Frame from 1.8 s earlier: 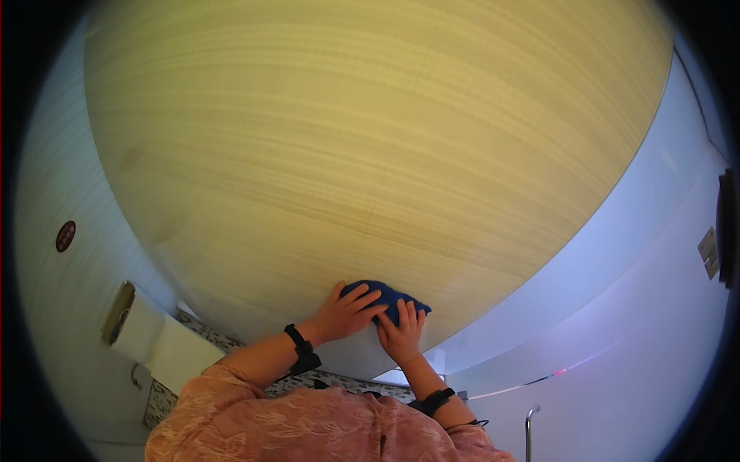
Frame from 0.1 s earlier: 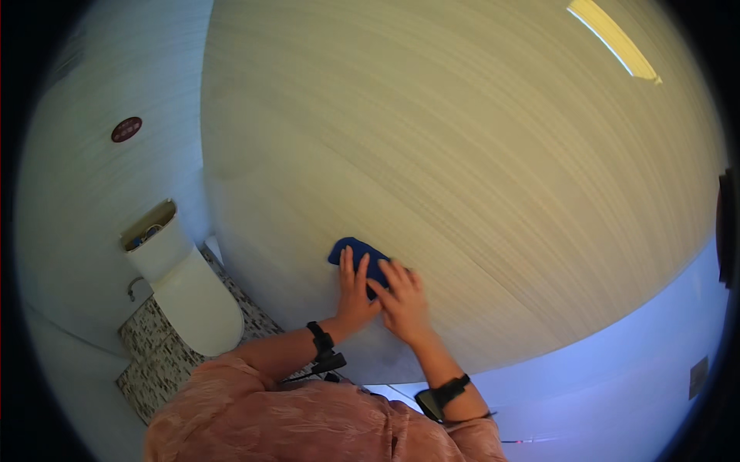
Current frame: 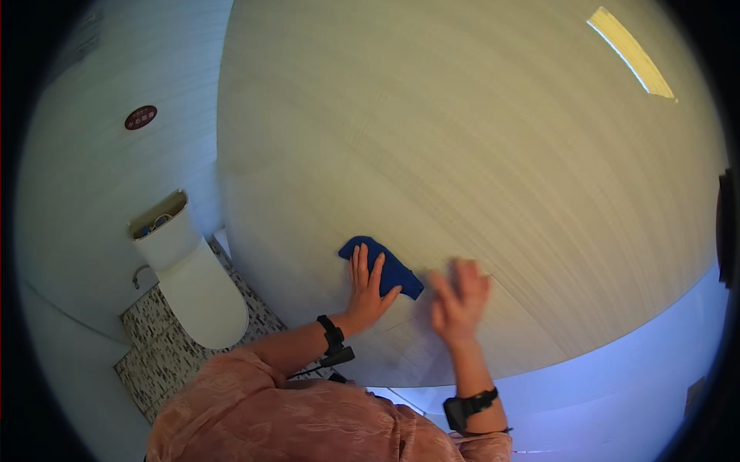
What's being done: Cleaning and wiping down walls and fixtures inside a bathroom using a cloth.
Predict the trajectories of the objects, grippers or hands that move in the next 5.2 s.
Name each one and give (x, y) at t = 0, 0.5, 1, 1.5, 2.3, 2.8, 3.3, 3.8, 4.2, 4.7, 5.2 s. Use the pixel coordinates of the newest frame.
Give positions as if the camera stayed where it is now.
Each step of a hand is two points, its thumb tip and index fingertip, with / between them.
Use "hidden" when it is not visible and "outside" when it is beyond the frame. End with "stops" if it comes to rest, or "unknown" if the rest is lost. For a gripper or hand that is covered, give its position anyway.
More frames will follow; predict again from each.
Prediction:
blue cleaning cloth: (382, 267) (349, 247) (358, 232) (321, 258) (349, 304) (358, 309) (378, 311) (386, 320) (411, 317) (436, 331) (425, 363)
left hand: (395, 285)/(378, 251) (366, 261)/(343, 232) (379, 249)/(351, 222) (340, 260)/(313, 247) (333, 295)/(334, 303) (343, 292)/(359, 299) (370, 292)/(389, 300) (379, 308)/(389, 318) (410, 306)/(418, 319) (433, 341)/(435, 341) (429, 365)/(425, 363)
right hand: (443, 297)/(439, 272) (509, 281)/(532, 263) (513, 282)/(539, 262) (512, 286)/(535, 268) (508, 289)/(526, 272) (500, 292)/(513, 275) (445, 348)/(447, 336) (404, 337)/(391, 339) (417, 340)/(413, 334) (441, 351)/(429, 354) (431, 375)/(425, 374)

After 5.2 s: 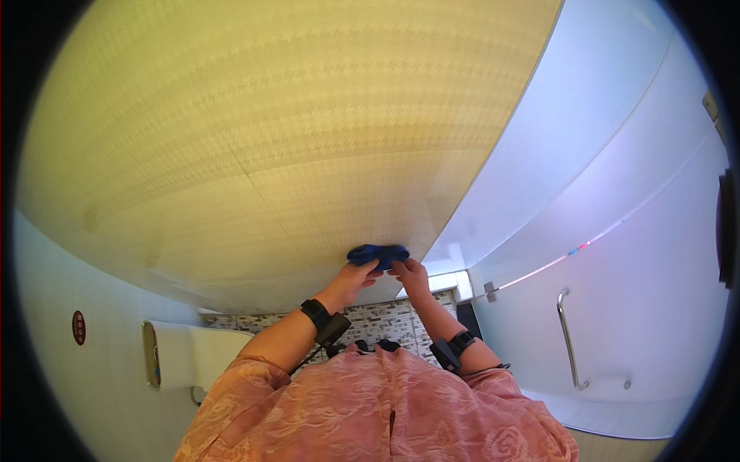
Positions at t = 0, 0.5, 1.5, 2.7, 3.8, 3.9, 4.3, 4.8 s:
blue cleaning cloth: (378, 256) (413, 244) (312, 266) (107, 210) (100, 165) (77, 170) (91, 171) (58, 187)
left hand: (377, 258)/(379, 257) (404, 245)/(410, 246) (310, 270)/(315, 269) (114, 228)/(91, 219) (111, 190)/(96, 173) (90, 187)/(70, 178) (103, 189)/(89, 174) (72, 198)/(57, 196)
right hand: (396, 260)/(393, 263) (428, 247)/(425, 251) (328, 268)/(329, 275) (112, 221)/(90, 214) (109, 214)/(91, 207) (111, 213)/(93, 205) (119, 216)/(110, 207) (121, 220)/(113, 213)

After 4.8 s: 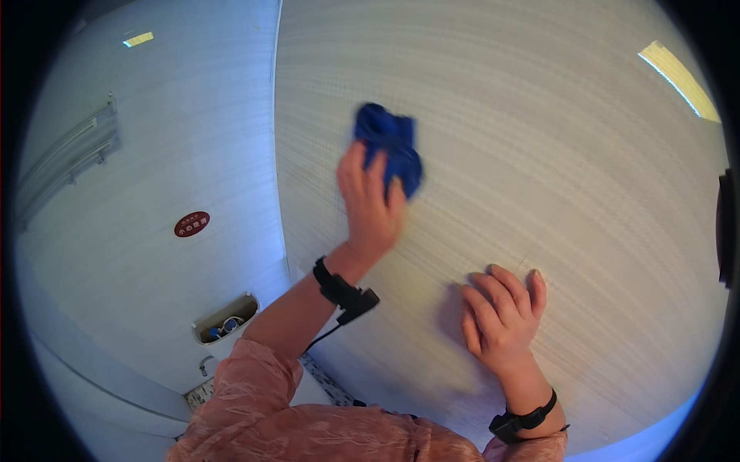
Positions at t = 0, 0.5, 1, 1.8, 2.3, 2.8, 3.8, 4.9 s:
blue cleaning cloth: (388, 148) (284, 110) (313, 136) (346, 189) (454, 281) (435, 246) (448, 317) (272, 178)
left hand: (392, 182)/(378, 152) (293, 123)/(282, 112) (319, 155)/(302, 134) (349, 210)/(338, 179) (444, 302)/(444, 281) (448, 283)/(439, 254) (436, 337)/(438, 326) (285, 189)/(271, 182)
right hand: (472, 307)/(471, 291) (470, 309)/(469, 293) (468, 310)/(465, 296) (463, 323)/(461, 308) (467, 323)/(465, 308) (469, 327)/(468, 315) (466, 327)/(464, 316) (459, 329)/(459, 319)

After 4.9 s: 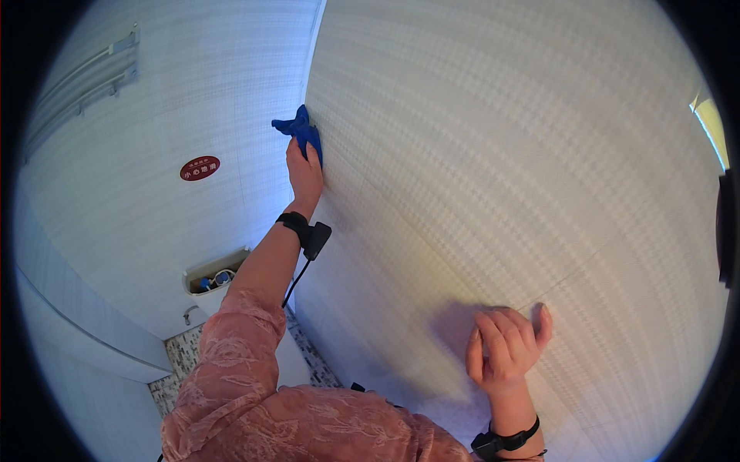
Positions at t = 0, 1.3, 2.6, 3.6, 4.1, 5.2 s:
blue cleaning cloth: (301, 131) (316, 177) (423, 337) (306, 186) (317, 212) (341, 268)
left hand: (313, 145)/(298, 135) (327, 191)/(311, 181) (406, 349)/(414, 342) (315, 198)/(301, 191) (327, 222)/(313, 218) (351, 275)/(336, 272)

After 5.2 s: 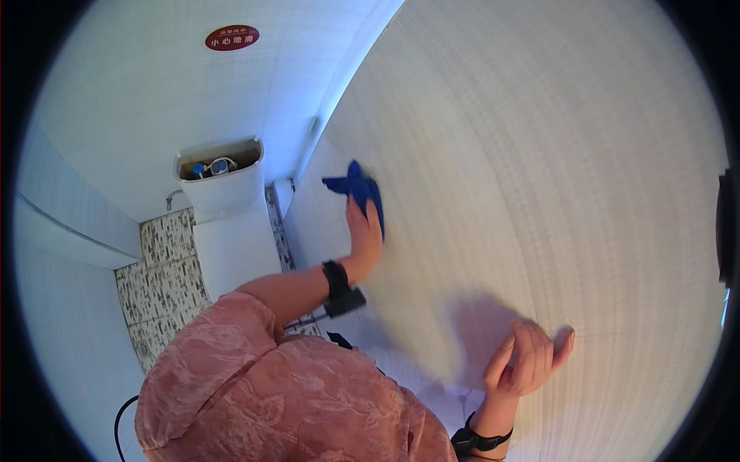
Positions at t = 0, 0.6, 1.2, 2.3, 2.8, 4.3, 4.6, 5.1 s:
blue cleaning cloth: (360, 192) (396, 272) (384, 298) (337, 160) (339, 248) (337, 221) (378, 300) (342, 265)
left hand: (370, 204)/(352, 194) (412, 292)/(386, 270) (393, 293)/(381, 296) (336, 157)/(325, 162) (352, 232)/(336, 229) (336, 215)/(337, 223) (375, 290)/(377, 291) (338, 259)/(347, 263)
right hand: (514, 338)/(518, 325) (510, 325)/(512, 316) (477, 377)/(480, 372) (517, 384)/(542, 383) (517, 394)/(543, 393) (514, 397)/(541, 393) (506, 392)/(534, 384) (491, 375)/(512, 363)

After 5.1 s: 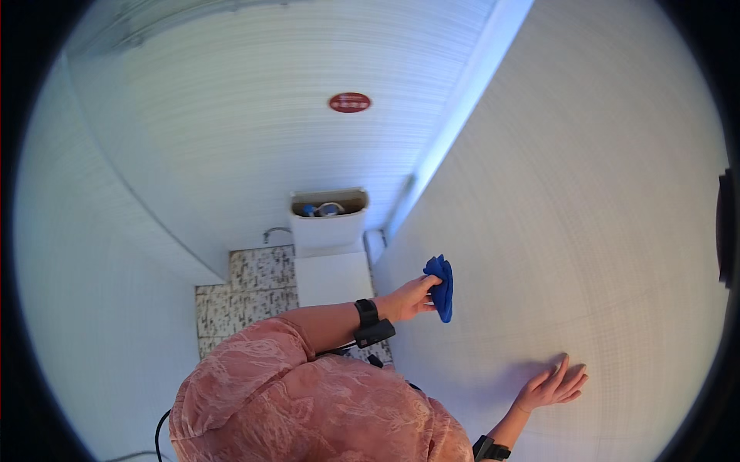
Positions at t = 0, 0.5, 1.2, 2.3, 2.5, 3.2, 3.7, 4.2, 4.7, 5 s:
blue cleaning cloth: (439, 286) (395, 299) (270, 242) (214, 71) (195, 56) (149, 67) (178, 55) (220, 56) (255, 58) (288, 37)
left hand: (438, 280)/(443, 286) (396, 307)/(391, 280) (262, 250)/(272, 244) (203, 77)/(200, 71) (189, 66)/(181, 61) (157, 80)/(145, 68) (186, 67)/(177, 51) (219, 71)/(217, 53) (251, 75)/(254, 57) (267, 60)/(274, 40)
right hand: (553, 369)/(570, 358) (408, 304)/(407, 288) (285, 238)/(289, 223) (229, 77)/(234, 74) (206, 75)/(209, 52) (158, 80)/(152, 69) (189, 61)/(183, 52) (230, 63)/(223, 55) (257, 71)/(260, 59) (294, 47)/(294, 36)

